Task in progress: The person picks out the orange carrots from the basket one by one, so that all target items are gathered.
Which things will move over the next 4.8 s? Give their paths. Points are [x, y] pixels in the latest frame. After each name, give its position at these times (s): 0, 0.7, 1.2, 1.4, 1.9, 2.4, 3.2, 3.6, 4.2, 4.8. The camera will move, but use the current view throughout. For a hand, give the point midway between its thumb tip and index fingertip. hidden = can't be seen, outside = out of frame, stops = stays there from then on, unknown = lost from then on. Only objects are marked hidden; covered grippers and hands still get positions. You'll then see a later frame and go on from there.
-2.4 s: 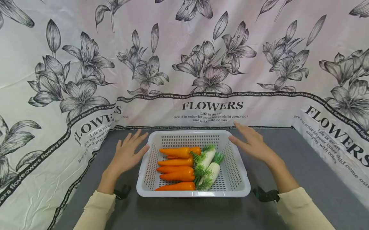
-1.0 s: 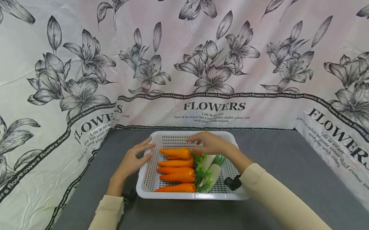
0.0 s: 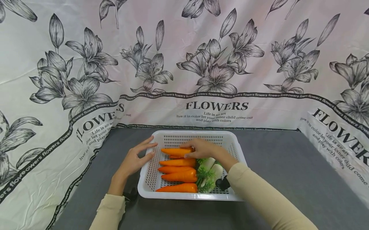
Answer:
orange carrot: [178, 152] [193, 139] [228, 124] [241, 124] [254, 139] [249, 144] stops
right hand: [184, 152] [201, 139] [234, 126] [246, 127] [257, 140] [253, 146] [253, 147] [254, 147] [254, 146] [254, 121]

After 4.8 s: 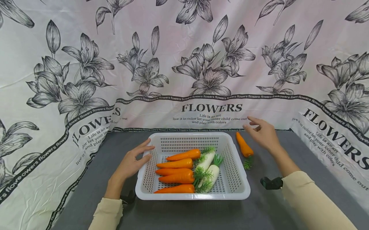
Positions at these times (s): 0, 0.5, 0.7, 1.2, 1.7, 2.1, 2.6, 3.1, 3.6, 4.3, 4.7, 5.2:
orange carrot: [186, 155] [186, 155] [186, 155] [186, 155] [183, 155] [184, 157] [185, 156] [185, 151] [197, 138] [238, 128] [253, 135] [256, 142]
right hand: [247, 121] [215, 123] [205, 131] [194, 144] [193, 152] [193, 156] [193, 157] [192, 151] [206, 139] [245, 131] [257, 138] [260, 144]

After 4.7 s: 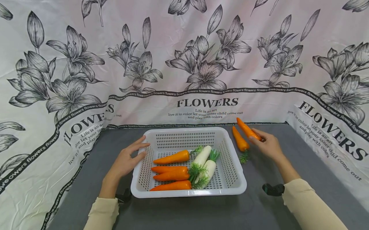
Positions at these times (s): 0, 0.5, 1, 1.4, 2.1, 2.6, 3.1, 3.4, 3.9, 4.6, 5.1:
right hand: [253, 133] [256, 138] [255, 138] [255, 138] [255, 138] [255, 138] [253, 125] [240, 116] [205, 125] [181, 162] [180, 172]

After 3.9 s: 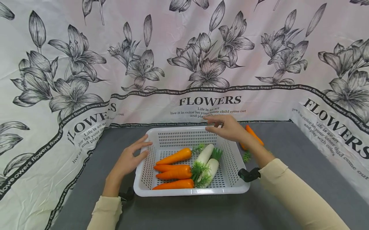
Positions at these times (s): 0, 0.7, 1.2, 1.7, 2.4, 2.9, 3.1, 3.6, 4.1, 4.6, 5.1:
orange carrot: [175, 174] [175, 174] [174, 174] [173, 175] [176, 174] [176, 169] [177, 159] [196, 138] [229, 122] [261, 125] [267, 131]
right hand: [208, 124] [184, 161] [182, 171] [182, 172] [181, 173] [183, 167] [186, 157] [206, 138] [236, 123] [265, 126] [270, 132]

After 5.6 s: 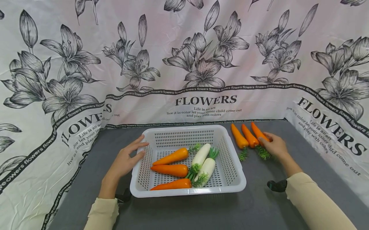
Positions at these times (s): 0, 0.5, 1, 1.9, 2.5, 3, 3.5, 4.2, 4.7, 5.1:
right hand: [263, 134] [262, 135] [263, 134] [236, 112] [198, 122] [183, 140] [181, 148] [179, 155] [179, 156] [180, 151]

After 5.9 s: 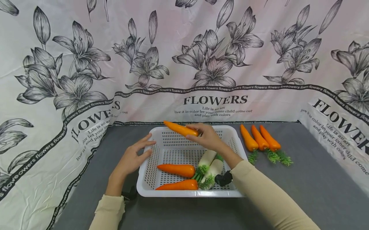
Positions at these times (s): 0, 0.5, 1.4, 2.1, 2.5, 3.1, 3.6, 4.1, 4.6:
orange carrot: [182, 130] [182, 130] [222, 107] [269, 125] [278, 131] [279, 135] stops
right hand: [189, 132] [189, 133] [229, 109] [274, 127] [281, 133] [283, 136] [283, 138] [283, 138] [285, 131]

